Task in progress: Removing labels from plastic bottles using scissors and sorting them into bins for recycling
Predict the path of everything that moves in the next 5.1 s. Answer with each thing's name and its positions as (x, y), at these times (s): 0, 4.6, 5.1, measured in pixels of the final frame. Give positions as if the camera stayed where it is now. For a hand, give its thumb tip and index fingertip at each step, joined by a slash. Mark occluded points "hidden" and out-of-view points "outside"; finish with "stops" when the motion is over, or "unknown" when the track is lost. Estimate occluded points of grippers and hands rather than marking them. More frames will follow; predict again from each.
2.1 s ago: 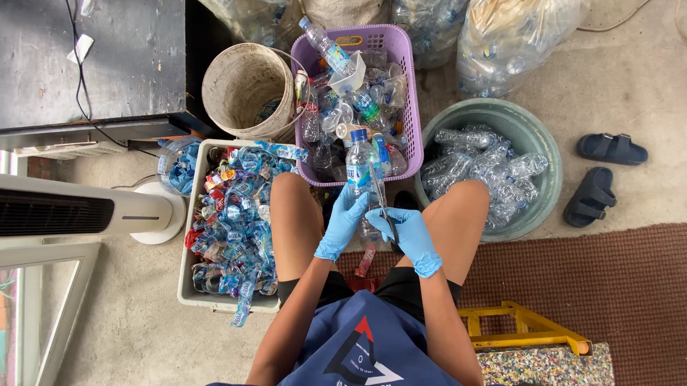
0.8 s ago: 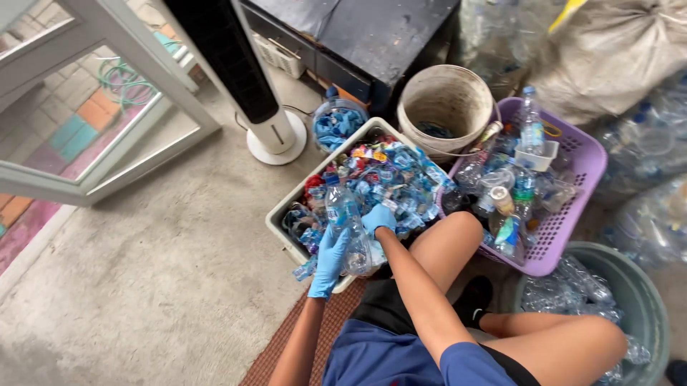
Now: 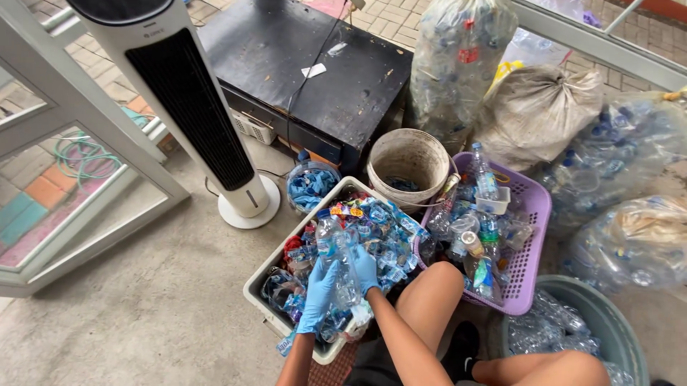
clear plastic water bottle: (337, 261) (302, 305) (329, 288)
left hand: (337, 262)/(335, 250) (391, 329)/(390, 307) (325, 292)/(326, 282)
right hand: (348, 252)/(347, 247) (349, 245)/(353, 257) (366, 245)/(360, 243)

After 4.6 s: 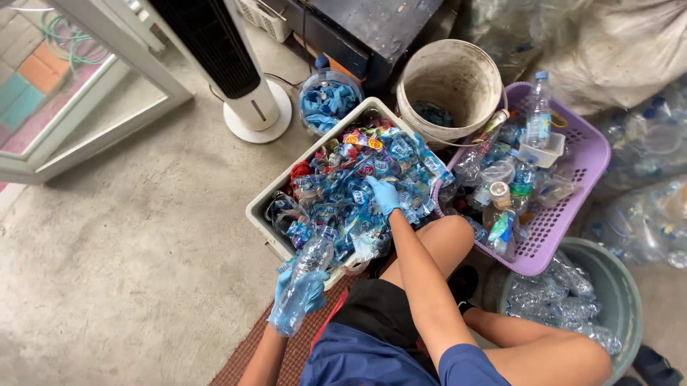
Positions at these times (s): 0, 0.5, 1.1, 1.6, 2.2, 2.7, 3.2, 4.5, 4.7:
clear plastic water bottle: (305, 279) (340, 223) outside (597, 344) hidden hidden hidden hidden hidden
black-handled scissors: hidden hidden hidden hidden hidden hidden hidden (517, 205) (529, 215)
clear plastic water bottle: hidden hidden hidden hidden hidden hidden hidden (528, 245) (504, 238)
left hand: (414, 332)/(417, 300) (336, 227)/(338, 216) (476, 239)/(476, 230) (341, 207)/(341, 204) (328, 244)/(326, 242) (326, 224)/(323, 221) (320, 218)/(312, 214) (504, 216)/(505, 212) (511, 222)/(515, 217)
right hand: (368, 177)/(370, 189) (388, 184)/(382, 180) (637, 332)/(635, 310) (580, 329)/(574, 352) (581, 242)/(590, 241) (540, 232)/(548, 229) (534, 233)/(540, 230) (517, 230)/(510, 212) (528, 236)/(531, 219)

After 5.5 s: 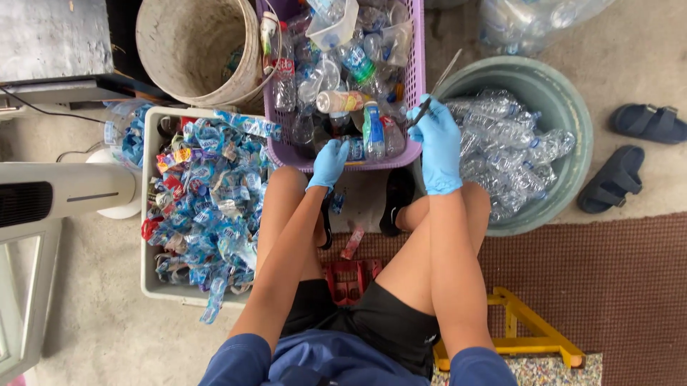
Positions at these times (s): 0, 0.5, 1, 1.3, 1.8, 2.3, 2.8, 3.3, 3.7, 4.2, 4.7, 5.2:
black-handled scissors: (430, 94) (427, 89) (418, 94) (367, 130) (364, 168) (370, 149) (329, 201) (325, 195) (327, 198) (330, 188) stops
clear plastic water bottle: (350, 149) (349, 144) (351, 144) (351, 150) (330, 174) (315, 137) (313, 124) (320, 120) (320, 121) (325, 121) (321, 126) (322, 127)
blue Aqua bottle label: (354, 149) (354, 145) (356, 144) (345, 143) (323, 154) (314, 118) (309, 105) (317, 103) (317, 103) (322, 101) (318, 107) (320, 109)
left hand: (341, 151)/(343, 145) (361, 153)/(335, 138) (355, 148)/(344, 133) (344, 158)/(333, 133) (354, 188)/(329, 144) (327, 135)/(319, 108) (297, 114)/(304, 97) (299, 111)/(305, 96) (300, 111)/(308, 98) (306, 110)/(314, 98) (308, 115)/(313, 100) (313, 121)/(315, 103)
right hand: (416, 110)/(423, 100) (411, 109)/(418, 98) (404, 112)/(414, 101) (363, 135)/(375, 108) (344, 174)/(357, 147) (338, 178)/(355, 139) (321, 222)/(320, 202) (314, 217)/(315, 200) (318, 217)/(317, 201) (321, 211)/(322, 192) (320, 210)/(322, 192) (319, 209)/(320, 197)

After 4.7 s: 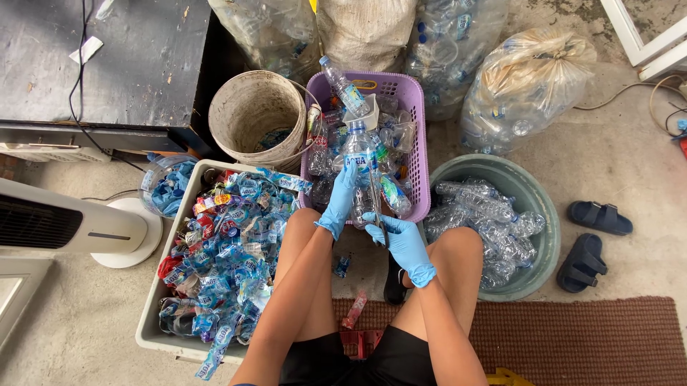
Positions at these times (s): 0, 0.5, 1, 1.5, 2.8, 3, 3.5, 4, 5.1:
black-handled scissors: (377, 210) (378, 210) (383, 208) (382, 207) (389, 197) (387, 199) stops
left hand: (352, 164)/(355, 155) (357, 167)/(357, 157) (360, 167)/(359, 158) (360, 167)/(359, 158) (366, 173)/(366, 165) (363, 172)/(363, 163) (357, 171)/(355, 162) (361, 171)/(359, 161) (363, 170)/(362, 161)
right hand: (365, 228)/(366, 216) (365, 227)/(365, 219) (368, 222)/(369, 215) (368, 221)/(368, 212) (371, 208)/(374, 204) (373, 211)/(373, 209) (371, 220)/(371, 219) (371, 215)/(370, 215) (370, 212)/(370, 210)

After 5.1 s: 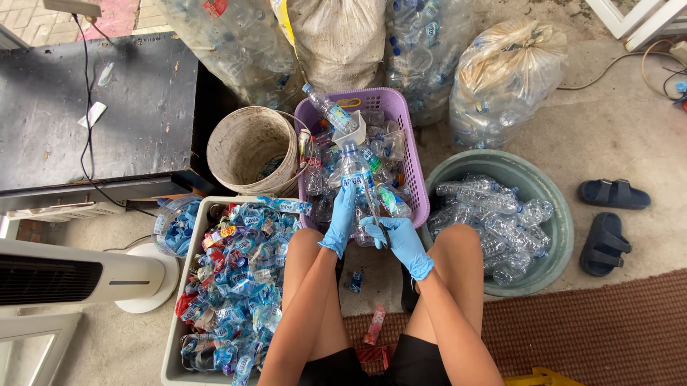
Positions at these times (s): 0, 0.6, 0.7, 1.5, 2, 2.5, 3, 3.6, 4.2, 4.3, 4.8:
black-handled scissors: (375, 214) (377, 212) (378, 211) (376, 213) (243, 269) hidden hidden hidden hidden hidden hidden
clear plastic water bottle: (356, 193) (358, 195) (358, 194) (354, 198) (240, 316) (231, 361) (219, 341) (241, 379) outside (216, 371) (283, 273)
blue Aqua bottle label: (355, 180) (356, 182) (357, 181) (351, 186) (223, 301) hidden hidden hidden hidden hidden (304, 307)
left hand: (353, 185)/(352, 177) (356, 185)/(354, 176) (358, 183)/(358, 177) (351, 187)/(351, 177) (220, 312)/(223, 296) (236, 365)/(231, 363) (250, 332)/(216, 325) (248, 373)/(215, 380) (227, 382)/outside (222, 362)/(212, 364) (280, 287)/(278, 266)
right hand: (361, 224)/(362, 222) (364, 222)/(366, 219) (365, 220)/(366, 219) (364, 221)/(364, 214) (250, 269)/(256, 271) (244, 330)/(245, 293) (225, 327)/(244, 328) (211, 326)/(222, 324) (226, 301)/(238, 296) (218, 304)/(232, 284) (302, 316)/(300, 314)

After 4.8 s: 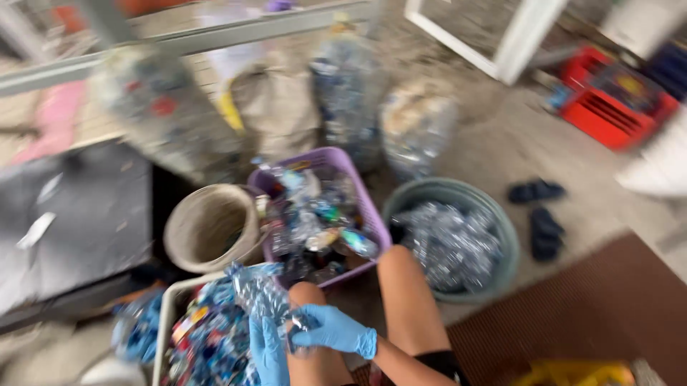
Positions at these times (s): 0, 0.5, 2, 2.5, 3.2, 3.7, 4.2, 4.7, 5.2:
black-handled scissors: hidden (294, 340) hidden hidden outside outside (217, 383) (212, 359) (221, 359)
clear plastic water bottle: (268, 303) (457, 194) (420, 209) hidden hidden hidden hidden hidden hidden
blue Aqua bottle label: (295, 327) (426, 220) (339, 250) outside hidden hidden hidden hidden hidden
left hand: (268, 320)/(262, 302) (344, 298)/(346, 287) (324, 264)/(326, 268) outside outside outside outside (200, 345)/(198, 345) (160, 347)/(154, 352)
right hand: (295, 336)/(293, 335) (453, 217)/(442, 210) (410, 228)/(421, 227) (408, 227)/(418, 235) (225, 384)/(227, 371) (253, 374)/(249, 359) (231, 384)/(245, 378) (237, 359)/(246, 354) (242, 357)/(252, 355)

